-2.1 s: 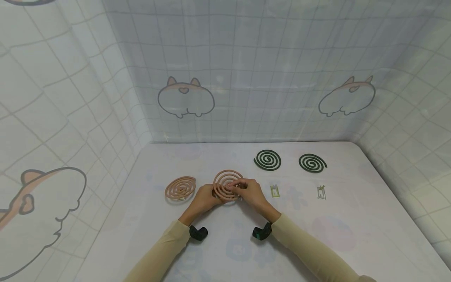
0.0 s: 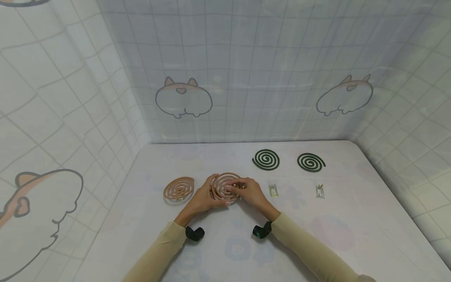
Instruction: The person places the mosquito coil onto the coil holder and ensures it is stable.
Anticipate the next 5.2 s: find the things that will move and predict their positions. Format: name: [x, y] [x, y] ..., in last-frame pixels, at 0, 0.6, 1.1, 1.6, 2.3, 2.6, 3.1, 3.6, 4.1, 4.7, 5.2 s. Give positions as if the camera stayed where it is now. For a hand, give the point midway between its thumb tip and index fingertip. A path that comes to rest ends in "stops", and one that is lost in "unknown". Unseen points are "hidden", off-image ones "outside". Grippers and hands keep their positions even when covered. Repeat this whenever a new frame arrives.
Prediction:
left hand: [217, 189] [217, 189] [217, 189] [216, 189] [214, 190] [212, 192] [211, 195] [220, 197] [235, 204] [257, 205] [264, 202]
right hand: [221, 188] [223, 188] [223, 189] [223, 188] [226, 187] [229, 187] [235, 184] [239, 183] [245, 182] [256, 178] [264, 174]

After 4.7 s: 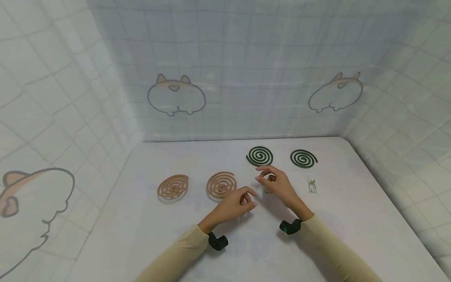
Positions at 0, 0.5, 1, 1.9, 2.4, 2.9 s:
left hand: [251, 202] [257, 198] [260, 193] [258, 186] stops
right hand: [250, 175] [258, 171] [263, 168] [268, 163] [267, 161] [266, 159]

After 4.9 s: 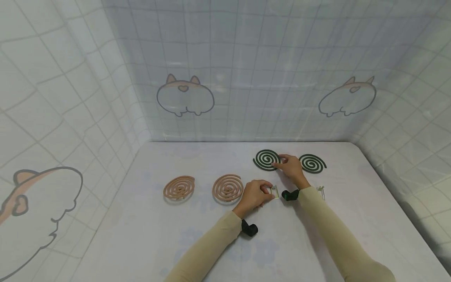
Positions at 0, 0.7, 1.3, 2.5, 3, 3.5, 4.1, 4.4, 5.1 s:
green mosquito coil: [267, 160] [267, 159] [265, 157] [270, 161] [271, 163] [272, 166] [274, 173] [275, 174] [276, 176]
right hand: [271, 161] [271, 157] [268, 154] [271, 155] [272, 157] [274, 161] [276, 168] [276, 171] [277, 175]

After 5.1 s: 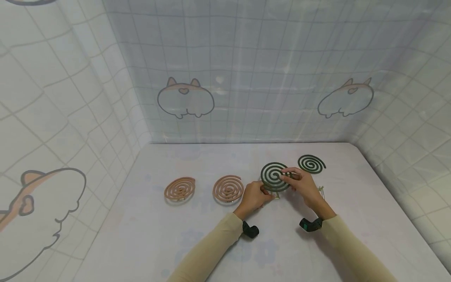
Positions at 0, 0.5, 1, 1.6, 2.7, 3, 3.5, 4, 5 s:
green mosquito coil: [276, 176] [275, 182] [276, 185] stops
right hand: [277, 175] [277, 180] [276, 185] [274, 187] stops

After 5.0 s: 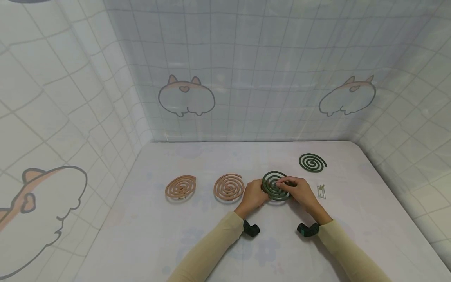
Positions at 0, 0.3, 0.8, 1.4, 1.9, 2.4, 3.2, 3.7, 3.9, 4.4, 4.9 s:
left hand: [263, 194] [262, 194] [263, 191] [263, 190] [265, 190] [264, 191] [263, 192] [274, 192] [281, 193] [297, 200] [309, 202]
right hand: [272, 185] [272, 185] [272, 185] [273, 185] [275, 183] [278, 181] [285, 178] [295, 174] [300, 173] [309, 171] [315, 169]

